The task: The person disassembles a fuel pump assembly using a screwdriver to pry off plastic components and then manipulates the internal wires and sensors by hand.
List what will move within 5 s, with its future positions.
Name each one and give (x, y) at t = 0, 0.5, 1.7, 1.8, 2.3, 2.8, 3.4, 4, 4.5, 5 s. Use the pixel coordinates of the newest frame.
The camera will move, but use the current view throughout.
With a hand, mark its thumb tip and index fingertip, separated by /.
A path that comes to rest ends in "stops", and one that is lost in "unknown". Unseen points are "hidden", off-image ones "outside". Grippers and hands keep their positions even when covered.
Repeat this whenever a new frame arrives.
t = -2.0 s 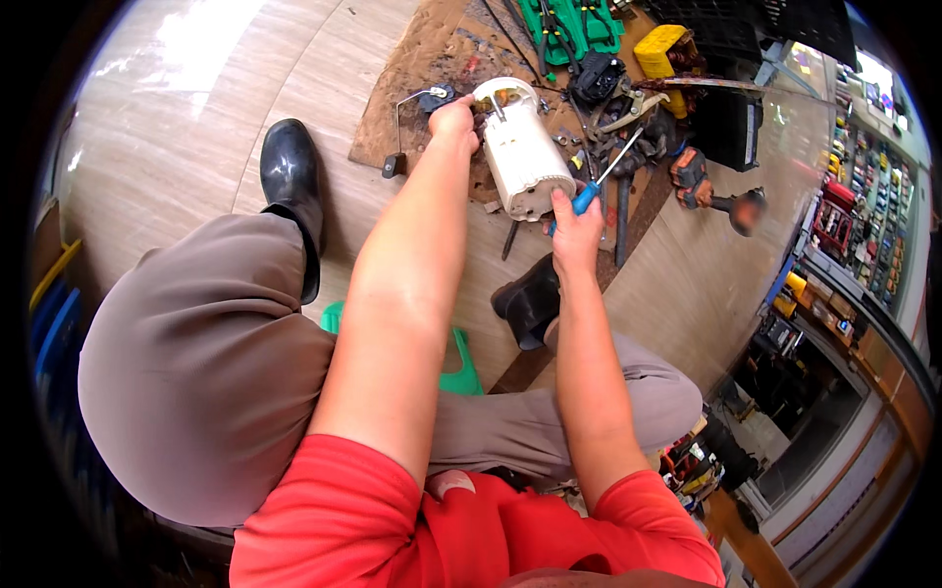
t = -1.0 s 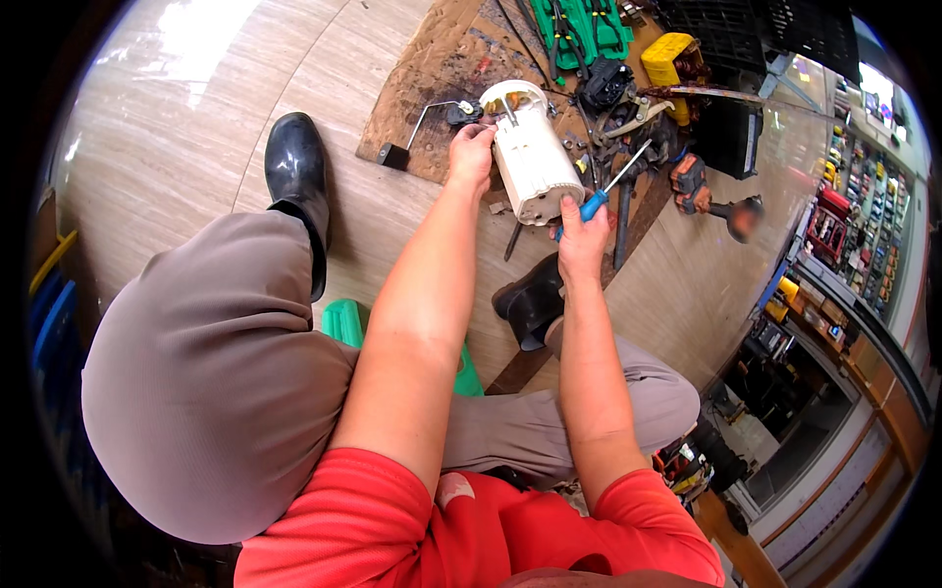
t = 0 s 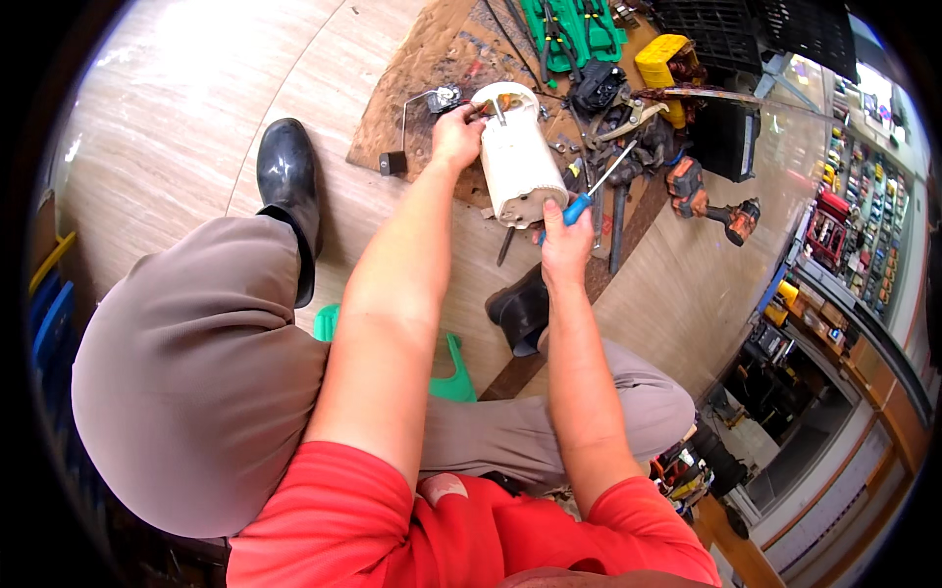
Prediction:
white fuel pump assembly: (518, 157) (514, 159) (500, 149) (502, 149) (503, 156) (503, 164) (503, 188) (517, 206) stops
blue-handled screwdriver: (587, 197) (582, 202) (552, 210) (553, 210) (521, 228) (529, 233) (558, 178) (555, 161) (556, 158) (557, 148)
fuel level sensor with wire arm and black float: (433, 100) (427, 100) (429, 74) (429, 70) (444, 67) (436, 81) (455, 120) (468, 145) (466, 146) (462, 139)
left hand: (484, 122)/(478, 112) (481, 113)/(481, 116) (459, 91)/(466, 96) (457, 87)/(465, 91) (461, 88)/(470, 92) (457, 100)/(462, 103) (483, 124)/(476, 129) (511, 125)/(491, 128) (507, 131)/(486, 140) (507, 131)/(485, 141)
right hand: (546, 197)/(558, 195) (539, 203)/(553, 199) (524, 212)/(519, 205) (527, 212)/(520, 204) (519, 220)/(505, 212) (517, 225)/(510, 222) (548, 209)/(568, 188) (564, 188)/(572, 162) (574, 181)/(570, 186) (577, 166)/(579, 158)

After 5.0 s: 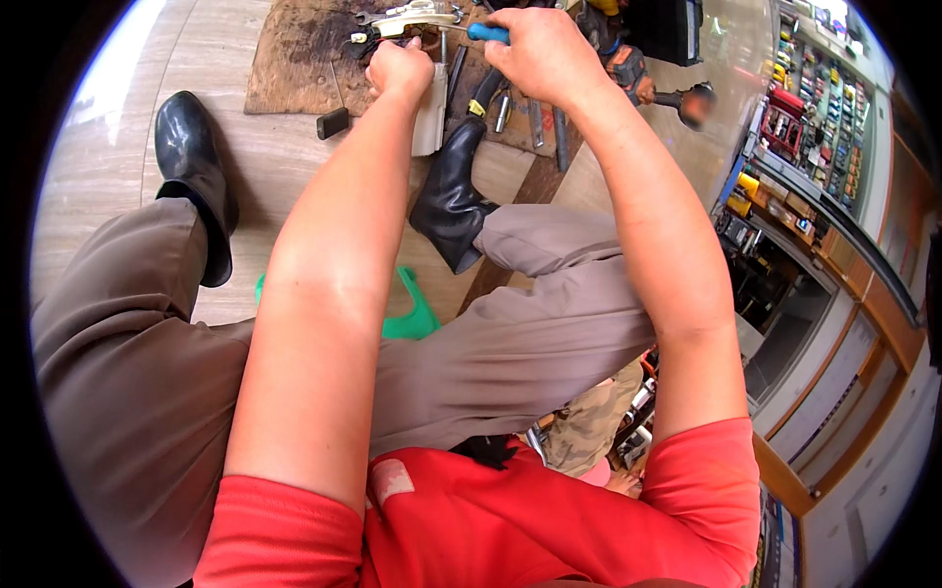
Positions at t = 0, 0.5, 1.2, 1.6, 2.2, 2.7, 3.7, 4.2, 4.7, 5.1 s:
white fuel pump assembly: (433, 94) (428, 92) (429, 94) (431, 93) (420, 86) (538, 88) (471, 89) (448, 83) (549, 81) (593, 93)
blue-handled screwdriver: (471, 29) (472, 12) (479, 38) (479, 25) (519, 35) (734, 108) (777, 100) (733, 70) (730, 59) (723, 68)
fuel level sensor with wire arm and black float: (355, 40) (359, 34) (361, 34) (361, 35) (363, 39) outside outside stops
left hand: (418, 39)/(396, 55) (416, 44)/(399, 53) (421, 43)/(403, 53) (420, 44)/(402, 54) (413, 51)/(405, 55) outside (430, 80)/(365, 49) (427, 84)/(362, 49) (511, 59)/(459, 20) (570, 62)/(510, 28)
right hand: (497, 43)/(499, 37) (501, 16)/(493, 7) (499, 53)/(499, 31) (504, 32)/(496, 18) (547, 48)/(539, 26) (744, 170)/(756, 133) (777, 155)/(776, 121) (746, 123)/(742, 88) (740, 101)/(732, 79) (734, 106)/(727, 86)

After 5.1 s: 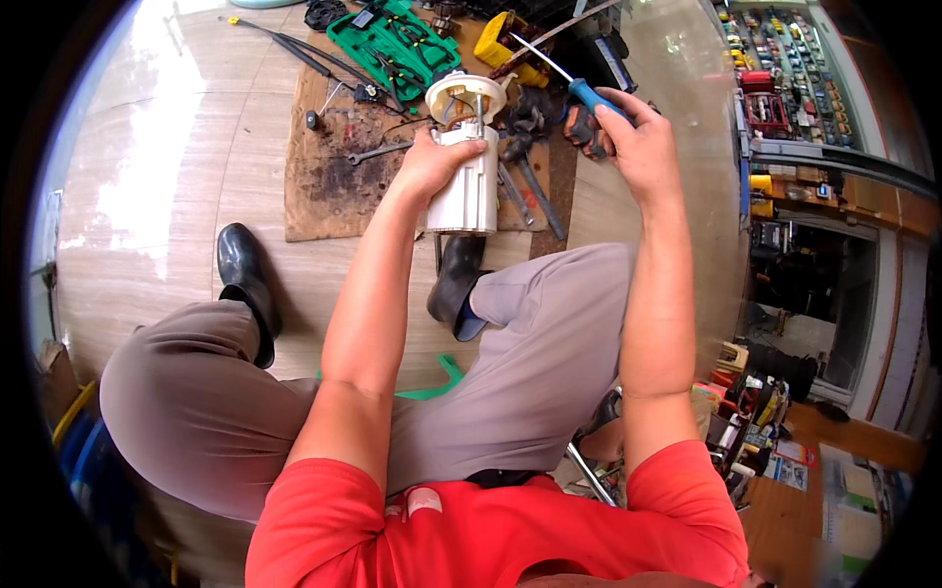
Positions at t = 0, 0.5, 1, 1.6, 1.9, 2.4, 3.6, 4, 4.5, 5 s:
white fuel pump assembly: (464, 162) (482, 165) (445, 146) (391, 185) (396, 197) (385, 183) (372, 195) (403, 187) (381, 185) (364, 188)
blue-handled screwdriver: (574, 85) (571, 87) (555, 88) (484, 138) (488, 133) (485, 139) (505, 144) (503, 144) (488, 181) (431, 223)
left hand: (482, 145)/(443, 137) (510, 141)/(482, 131) (465, 168)/(422, 119) (366, 186)/(353, 173) (359, 195)/(362, 188) (330, 188)/(352, 179) (313, 200)/(335, 192) (373, 197)/(336, 182) (350, 195)/(314, 183) (362, 207)/(317, 191)
right hand: (594, 107)/(591, 95) (590, 106)/(590, 92) (576, 108)/(576, 95) (512, 153)/(506, 134) (517, 148)/(512, 129) (512, 156)/(507, 136) (537, 159)/(528, 155) (538, 164)/(530, 158) (515, 193)/(504, 175) (445, 238)/(442, 222)

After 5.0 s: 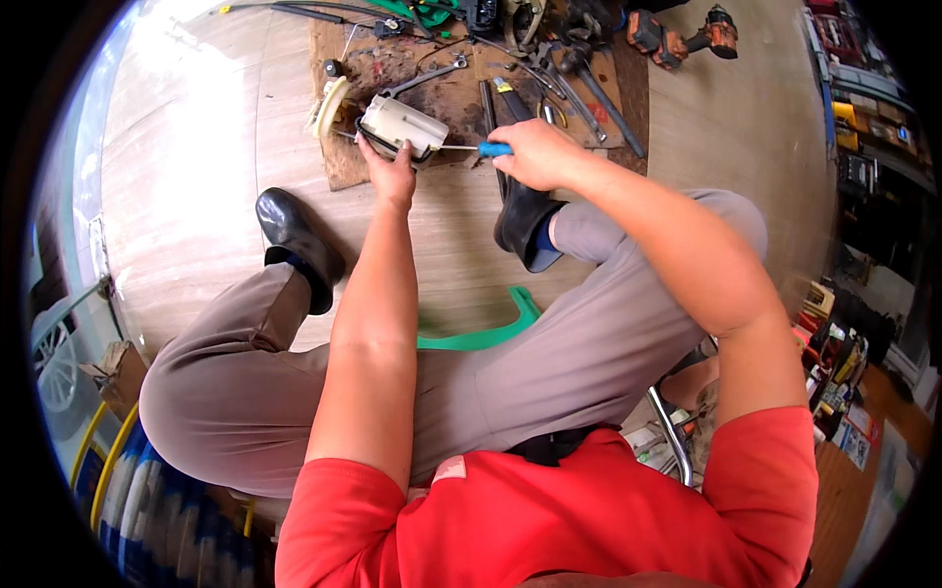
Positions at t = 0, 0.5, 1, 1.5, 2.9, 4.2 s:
blue-handled screwdriver: (481, 148) (477, 147) (465, 136) (456, 136) (480, 144) (429, 107)
left hand: (411, 142)/(359, 135) (414, 138)/(381, 135) (422, 125)/(373, 137) (423, 124)/(388, 131) (421, 130)/(387, 148) (408, 166)/(408, 161)
right hand: (499, 164)/(495, 147) (486, 153)/(483, 142) (475, 139)/(476, 134) (459, 135)/(465, 131) (491, 153)/(500, 155) (430, 141)/(450, 118)

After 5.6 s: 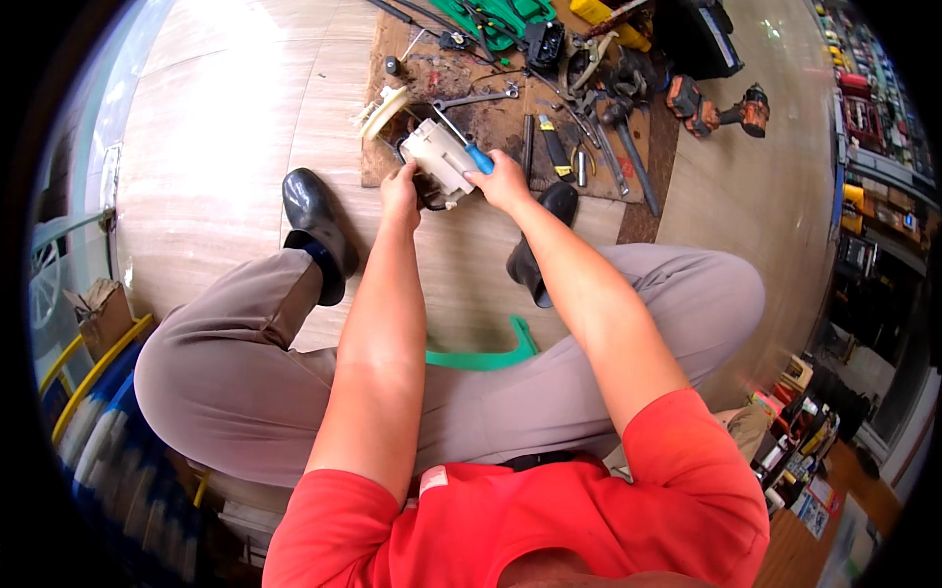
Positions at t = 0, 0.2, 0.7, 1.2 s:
left hand: (416, 160)/(423, 163) (400, 147)/(403, 151) (394, 142)/(407, 141) (406, 141)/(413, 140)
right hand: (464, 176)/(485, 160) (462, 184)/(483, 162) (472, 183)/(493, 182) (451, 174)/(477, 138)

